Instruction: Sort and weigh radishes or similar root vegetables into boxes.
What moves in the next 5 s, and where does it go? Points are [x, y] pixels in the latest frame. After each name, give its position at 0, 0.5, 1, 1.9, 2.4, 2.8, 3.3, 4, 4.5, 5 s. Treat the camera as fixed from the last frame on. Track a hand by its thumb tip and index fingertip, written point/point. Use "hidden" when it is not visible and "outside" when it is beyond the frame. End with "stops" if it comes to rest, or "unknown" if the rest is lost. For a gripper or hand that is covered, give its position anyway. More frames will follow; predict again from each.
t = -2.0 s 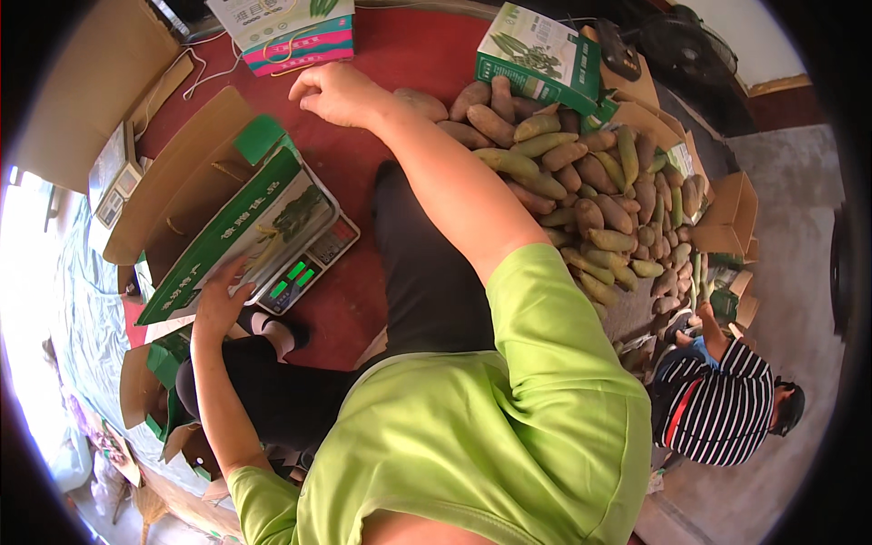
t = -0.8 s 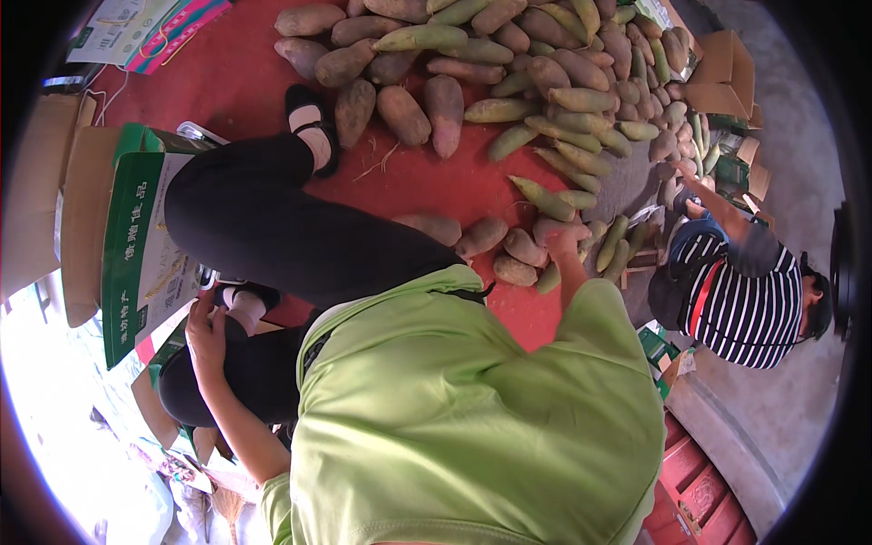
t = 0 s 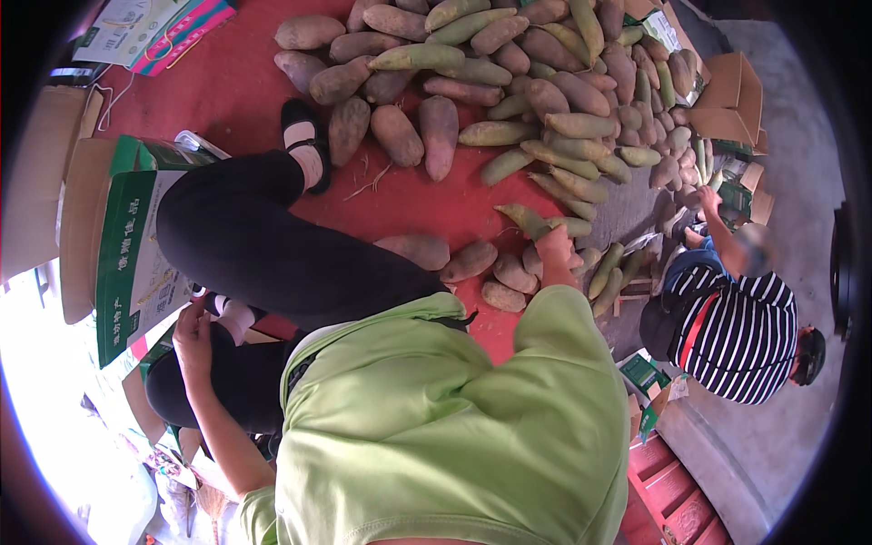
long pointed green radish: [527, 221] [506, 204] [139, 112] hidden hidden hidden hidden hidden hidden hidden
pale green radish: [580, 125] [580, 125] [580, 125] [580, 125] [580, 125] [589, 123] [550, 125] [326, 102] [30, 265] hidden
left hand: [202, 318]/[199, 302] [133, 324]/[96, 317] [126, 319]/[119, 316] [115, 316]/[111, 309] [113, 318]/[108, 312] [114, 322]/[109, 317] [114, 322]/[108, 316] [118, 316]/[114, 311] stops
right hand: [538, 241]/[557, 229] [520, 220]/[523, 214] [159, 119]/[160, 83] [268, 87]/[264, 77] [544, 123]/[545, 109] [555, 122]/[554, 116] [519, 132]/[517, 134] [363, 62]/[360, 59] [27, 196]/[27, 191] [132, 118]/[137, 110]

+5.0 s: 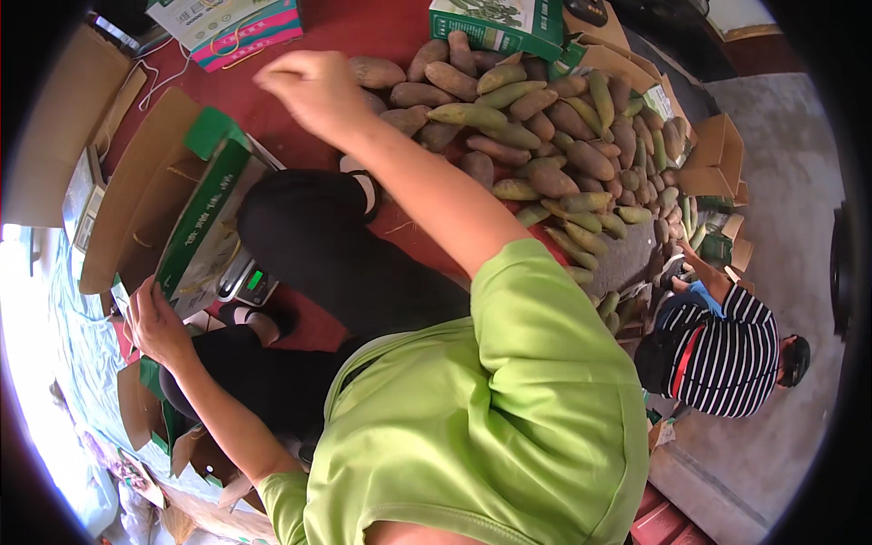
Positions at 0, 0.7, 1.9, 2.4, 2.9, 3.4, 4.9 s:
short green radish: [586, 202] [589, 203] [474, 242] [471, 269] stops
tapered green radish: [575, 217] [575, 217] [575, 217] [575, 217] [569, 215] [475, 219] [434, 247]
curved green radish: [533, 215] [533, 215] [533, 215] [533, 215] [533, 215] [533, 215] [458, 213]
left hand: [153, 285]/[150, 277] [143, 291]/[138, 284] [137, 292]/[132, 290] [134, 297]/[130, 295] [134, 298]/[129, 295] [134, 293]/[130, 289] [151, 284]/[148, 275]
right hand: [268, 80]/[268, 76] [568, 204]/[582, 213] [505, 237]/[503, 239] [556, 202]/[550, 211] [553, 210]/[549, 213] [458, 242]/[454, 240] [454, 231]/[455, 205]

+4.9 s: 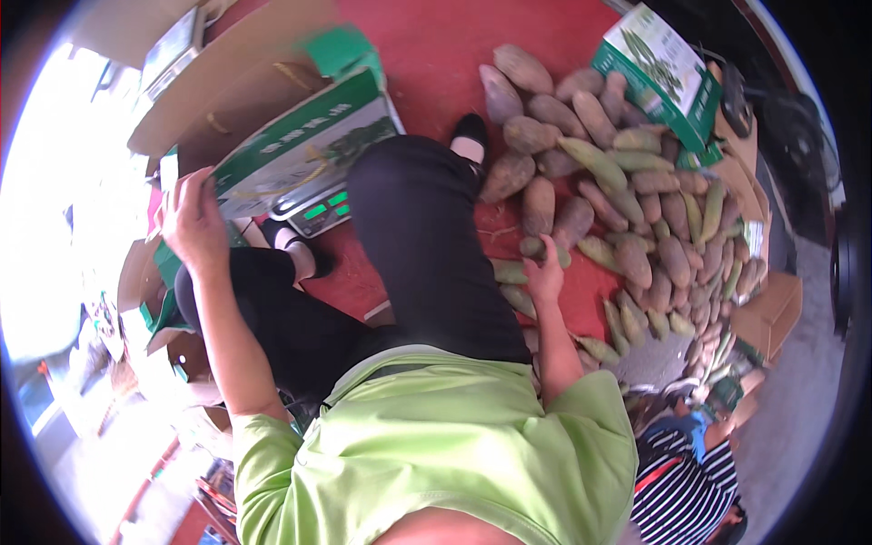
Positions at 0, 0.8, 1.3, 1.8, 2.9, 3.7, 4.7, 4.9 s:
open green cardboard box: [266, 120] [227, 144] [223, 135] [267, 121] [271, 108] [254, 111] [267, 105] [270, 98]
tapered green radish: [510, 271] [510, 271] [510, 271] [510, 271] [510, 271] [502, 265] [585, 54] [573, 43]
curved green radish: [544, 251] [535, 66] [196, 118] hidden hidden hidden hidden hidden
left hand: [208, 180]/[208, 170] [226, 213]/[227, 196] [223, 207]/[225, 188] [212, 187]/[215, 173] [206, 180]/[209, 166] [210, 178]/[212, 168] [204, 193]/[206, 177] [202, 193]/[204, 178]
right hand: [529, 262]/[542, 239] [607, 91]/[631, 62] [221, 111]/[223, 72] [448, 96]/[446, 81] [525, 274]/[525, 258] [514, 291]/[524, 267] [579, 59]/[594, 68] [564, 48]/[576, 58]

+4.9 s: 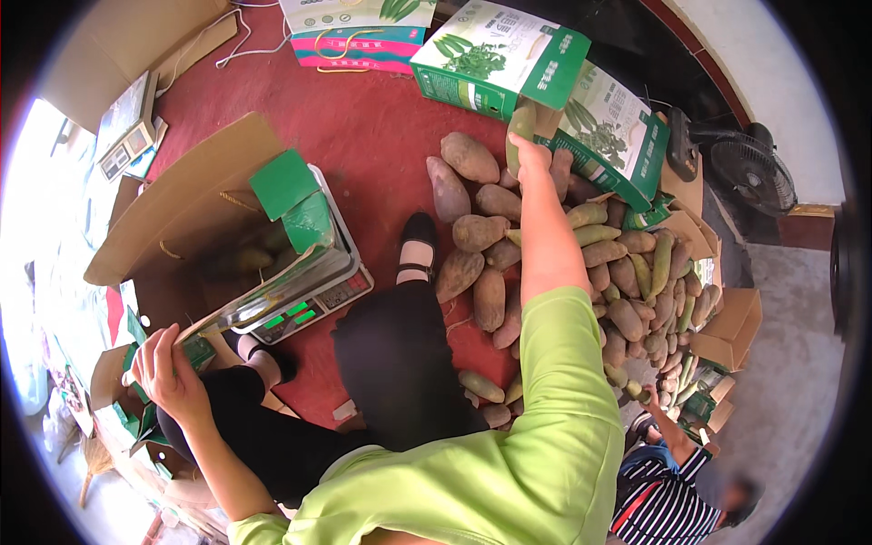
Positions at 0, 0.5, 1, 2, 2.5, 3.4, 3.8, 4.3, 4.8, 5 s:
open green cardboard box: [221, 238] [229, 237] [224, 242] [207, 249] [186, 275] [207, 297] [216, 273] [226, 257] [212, 281] [209, 275]
tapered green radish: [520, 136] [535, 167] [537, 149] [470, 178] [322, 206] hidden hidden hidden hidden hidden
green and white gift box: [499, 60] [502, 72] [498, 72] [464, 106] stops
right hand: [509, 134]/[521, 140] [529, 166]/[526, 173] [545, 140]/[546, 148] [482, 172]/[475, 180] [408, 210]/[419, 159] [377, 219]/[372, 197] [494, 348]/[496, 340] [538, 334]/[559, 316] [531, 328]/[554, 310] [528, 332]/[553, 319]

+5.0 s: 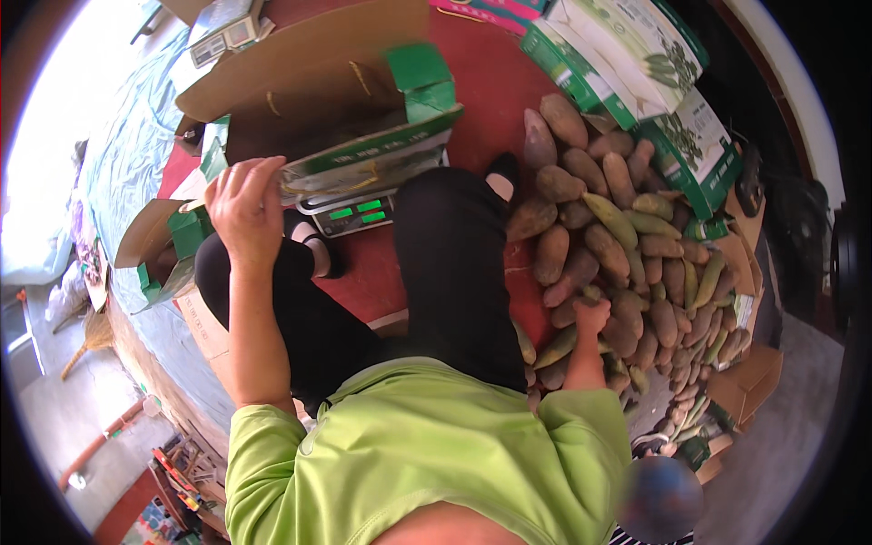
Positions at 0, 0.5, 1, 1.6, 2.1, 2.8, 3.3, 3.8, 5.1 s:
open green cardboard box: [327, 109] [295, 119] [298, 110] [336, 111] [345, 111] [344, 108] [330, 112] [304, 115] [336, 112]
short green radish: [523, 342] hidden hidden hidden hidden [532, 348] [533, 321] [532, 283] hidden
reddish brown radish: [570, 311] [582, 268] [410, 57] hidden hidden hidden hidden hidden hidden
left hand: [271, 174]/[277, 160] [278, 191]/[284, 178] [279, 182]/[284, 170] [274, 171]/[277, 158] [269, 165]/[273, 151] [267, 161]/[271, 147] [276, 164]/[279, 152] stops
right hand: [575, 304]/[601, 300] [579, 274]/[606, 261] [446, 84]/[496, 31] [499, 157]/[505, 146] [496, 305]/[499, 299] [504, 328]/[504, 316] [509, 328]/[512, 321] [539, 281]/[558, 263] [530, 285]/[534, 278]

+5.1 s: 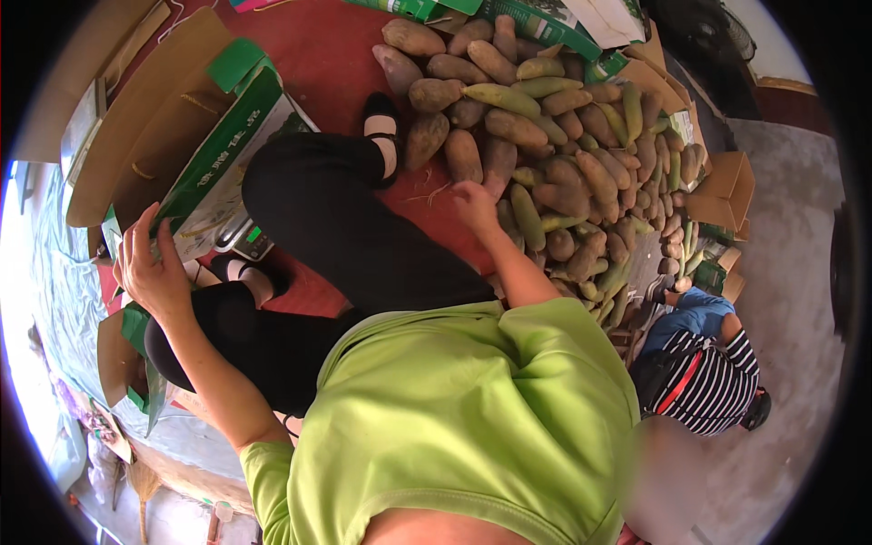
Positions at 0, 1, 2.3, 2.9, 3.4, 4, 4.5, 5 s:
open green cardboard box: [184, 143] [168, 158] [157, 168] [182, 139] [187, 134] [188, 135] [171, 150] [139, 177]
long green radish: [527, 217] [520, 209] [153, 128] hidden hidden hidden hidden hidden
thick brown radish: [561, 200] [561, 200] [561, 200] [561, 200] [561, 200] [545, 203] [478, 182] [245, 36]
left hand: [161, 220]/[154, 205] [164, 217]/[156, 207] [169, 217]/[157, 202] [164, 219]/[152, 203] [157, 220]/[149, 207] [155, 222]/[148, 208] [166, 219]/[155, 205] [171, 232]/[161, 224]
right hand: [457, 197]/[457, 188] [521, 214]/[527, 219] [173, 82]/[186, 43] [432, 148]/[436, 132] [554, 205]/[566, 176] [560, 211]/[566, 199] [482, 191]/[489, 190] [304, 61]/[314, 12]

